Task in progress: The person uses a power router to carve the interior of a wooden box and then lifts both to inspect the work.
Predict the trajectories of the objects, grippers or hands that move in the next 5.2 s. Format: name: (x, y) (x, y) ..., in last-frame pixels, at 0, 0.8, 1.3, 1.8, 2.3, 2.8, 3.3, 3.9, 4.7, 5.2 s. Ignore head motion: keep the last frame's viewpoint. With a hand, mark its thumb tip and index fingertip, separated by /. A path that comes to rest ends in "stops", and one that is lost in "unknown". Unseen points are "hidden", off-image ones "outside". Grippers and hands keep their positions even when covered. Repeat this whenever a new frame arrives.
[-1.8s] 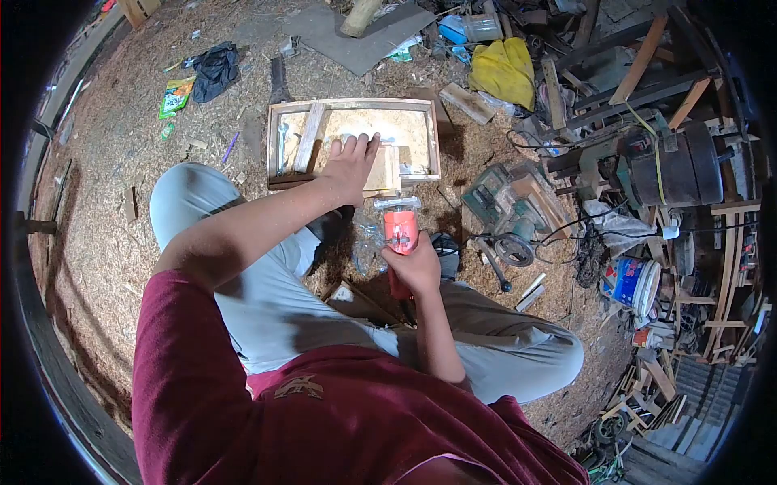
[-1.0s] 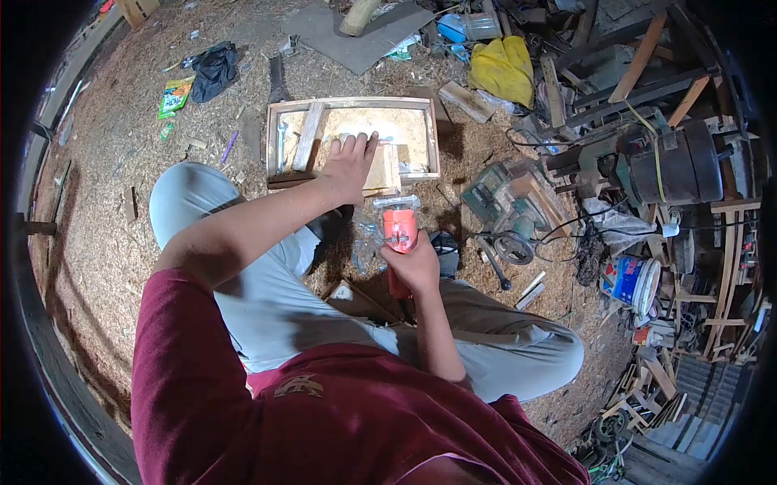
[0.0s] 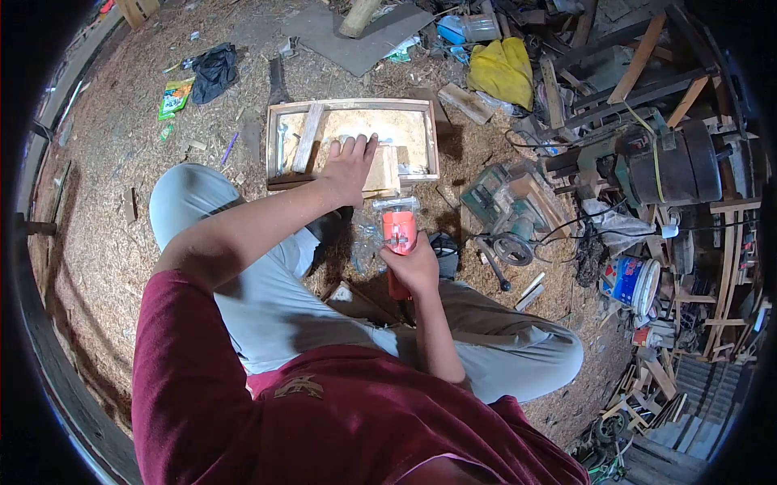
red handheld trim router: (398, 239) (399, 238) (412, 237) (393, 250) (388, 252) stops
left hand: (353, 206)/(370, 136) (354, 205)/(371, 135) (345, 191)/(382, 133) (331, 189)/(393, 145) stops
right hand: (383, 250)/(406, 245) (384, 250)/(407, 246) (394, 246)/(416, 241) (378, 261)/(399, 247) (372, 269)/(395, 250) (372, 270)/(393, 247) unknown

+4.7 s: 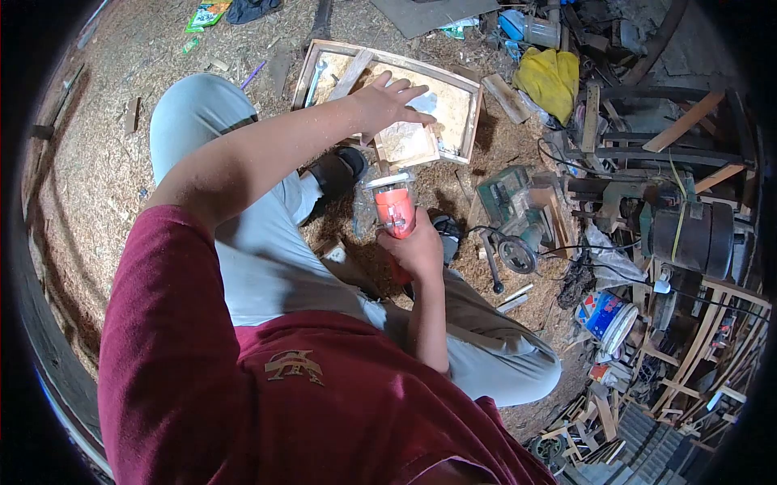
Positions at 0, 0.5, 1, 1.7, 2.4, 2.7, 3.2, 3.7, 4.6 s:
red handheld trim router: (397, 219) (397, 219) (397, 222) (398, 220) (396, 220) (397, 219) (412, 220) (429, 214) (415, 217)
left hand: (359, 142)/(433, 122) (358, 142)/(433, 123) (360, 141)/(434, 124) (359, 142)/(434, 127) (360, 141)/(435, 127) (360, 140)/(434, 126) (365, 156)/(422, 106) (348, 145)/(397, 72) (366, 150)/(422, 97)
right hand: (381, 236)/(405, 221) (380, 234)/(406, 218) (379, 240)/(406, 222) (380, 237)/(407, 219) (380, 237)/(408, 219) (382, 238)/(406, 220) (393, 232)/(419, 222) (410, 214)/(425, 213) (395, 222)/(415, 215)

